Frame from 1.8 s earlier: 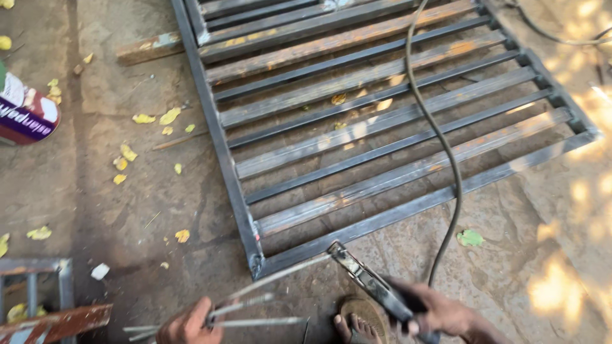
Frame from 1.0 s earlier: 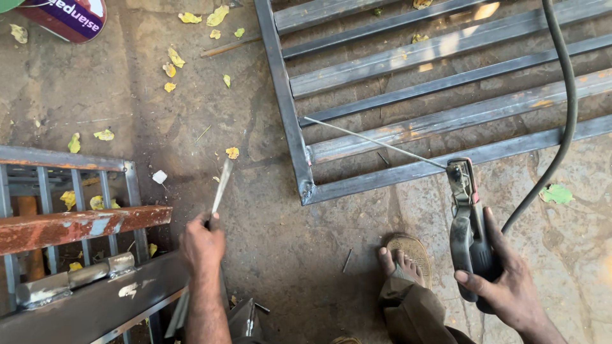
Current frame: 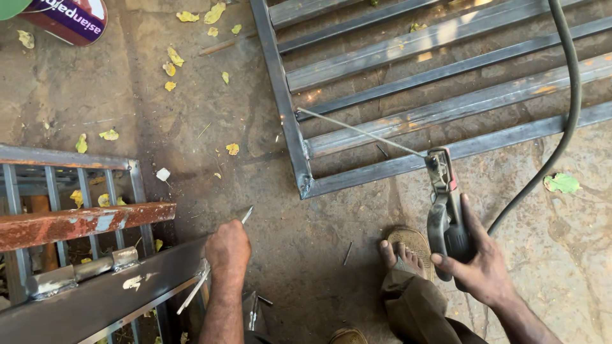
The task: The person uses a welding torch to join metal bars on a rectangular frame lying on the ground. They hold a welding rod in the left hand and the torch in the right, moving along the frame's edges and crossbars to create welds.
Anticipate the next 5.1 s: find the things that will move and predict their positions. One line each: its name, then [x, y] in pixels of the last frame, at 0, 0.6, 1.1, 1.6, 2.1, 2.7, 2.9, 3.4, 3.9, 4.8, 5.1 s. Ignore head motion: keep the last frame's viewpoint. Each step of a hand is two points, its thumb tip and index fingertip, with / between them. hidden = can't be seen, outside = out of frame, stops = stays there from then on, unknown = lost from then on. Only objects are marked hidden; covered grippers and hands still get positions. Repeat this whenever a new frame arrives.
black welding electrode holder: [449, 218] [443, 219] [449, 219] [459, 221] [460, 221] [454, 222] [454, 222] [454, 223] [455, 223] [436, 178] [422, 171]
single welding electrode rod: [361, 133] [360, 138] [362, 137] [369, 135] [369, 135] [367, 138] [367, 138] [367, 138] [366, 139] [360, 88] [349, 87]
right hand: [434, 259]/[470, 197] [428, 264]/[461, 198] [435, 262]/[466, 198] [454, 242]/[468, 196] [457, 241]/[466, 190] [450, 249]/[466, 195] [449, 249]/[464, 196] [449, 250]/[464, 197] [448, 244]/[461, 195] [423, 205]/[458, 153] [407, 199]/[441, 146]

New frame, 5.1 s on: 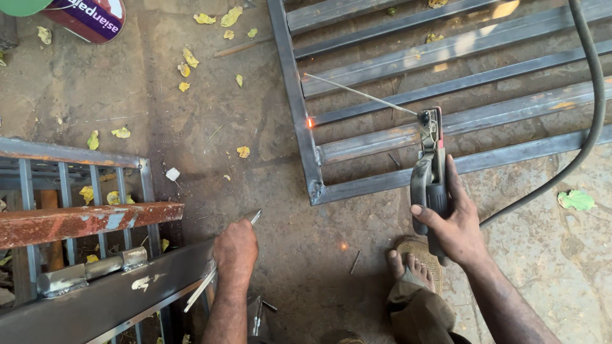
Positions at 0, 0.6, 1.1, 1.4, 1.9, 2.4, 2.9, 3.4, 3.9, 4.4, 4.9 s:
black welding electrode holder: [432, 182] [420, 184] [419, 185] [430, 182] [419, 187] [415, 189] [420, 187] [421, 196] [418, 197] [418, 194] [422, 190]
single welding electrode rod: [361, 95] [357, 100] [356, 99] [365, 84] [355, 99] [352, 103] [368, 98] [355, 108] [354, 111] [353, 110] [359, 102]
right hand: [416, 210]/[452, 157] [403, 214]/[441, 160] [401, 214]/[440, 160] [406, 215]/[452, 159] [399, 217]/[442, 164] [393, 219]/[437, 166] [400, 219]/[439, 162] [402, 228]/[445, 175] [398, 228]/[439, 174] [399, 225]/[440, 172] [404, 220]/[445, 167]

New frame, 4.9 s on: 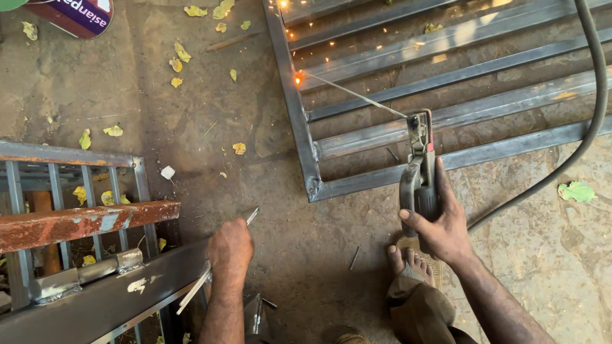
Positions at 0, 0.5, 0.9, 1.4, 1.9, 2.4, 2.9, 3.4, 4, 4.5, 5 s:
black welding electrode holder: [421, 183] [415, 181] [412, 181] [419, 178] [408, 179] [408, 181] [409, 181] [420, 178] [408, 181] stops
right hand: [403, 215]/[444, 160] [397, 213]/[436, 158] [393, 215]/[434, 159] [399, 209]/[441, 156] [390, 210]/[430, 155] [391, 212]/[431, 156] [392, 212]/[431, 155] [399, 212]/[442, 157] [392, 214]/[431, 160] stops

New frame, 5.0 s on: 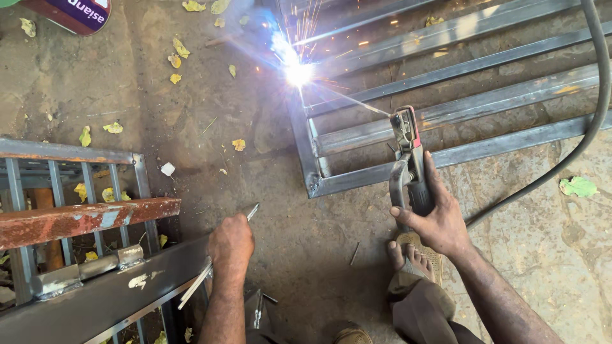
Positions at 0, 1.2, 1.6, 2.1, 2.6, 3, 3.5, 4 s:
single welding electrode rod: [347, 97] [350, 100] [350, 99] [361, 91] [348, 96] [346, 99] [346, 100] [360, 95]

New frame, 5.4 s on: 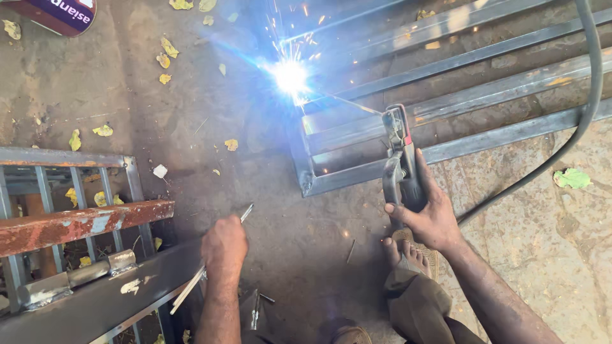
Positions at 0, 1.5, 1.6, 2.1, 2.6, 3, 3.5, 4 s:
black welding electrode holder: [403, 173] [397, 177] [397, 176] [398, 175] [402, 179] [393, 176] [394, 177] [407, 187]
single welding electrode rod: [339, 98] [337, 102] [337, 102] [338, 103] [340, 104] [336, 104] [336, 104] [347, 109]
right hand: [388, 209]/[423, 150] [380, 212]/[416, 154] [381, 212]/[415, 154] [383, 209]/[421, 155] [389, 212]/[420, 158] [378, 208]/[411, 155] [381, 207]/[410, 156] [394, 217]/[426, 166]

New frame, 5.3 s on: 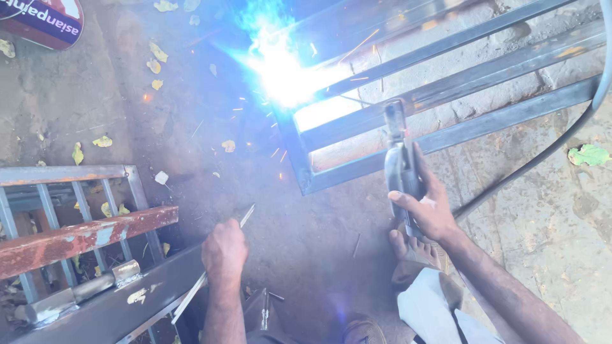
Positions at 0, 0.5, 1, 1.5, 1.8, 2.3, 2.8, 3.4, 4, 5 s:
black welding electrode holder: [402, 167] [407, 171] [397, 167] [419, 192] [413, 212] [398, 200] [398, 199] [404, 198] [418, 205] [405, 199]
single welding electrode rod: [342, 97] [341, 95] [334, 95] [347, 103] [347, 132] [335, 127] [335, 128] [340, 126] [349, 128] [340, 127]
right hand: [394, 198]/[421, 144] [396, 202]/[424, 150] [386, 200]/[413, 146] [403, 232]/[437, 171] [403, 251]/[435, 192] [385, 238]/[416, 181] [387, 236]/[415, 180] [401, 223]/[416, 177] [414, 234]/[431, 184] [399, 226]/[416, 177]

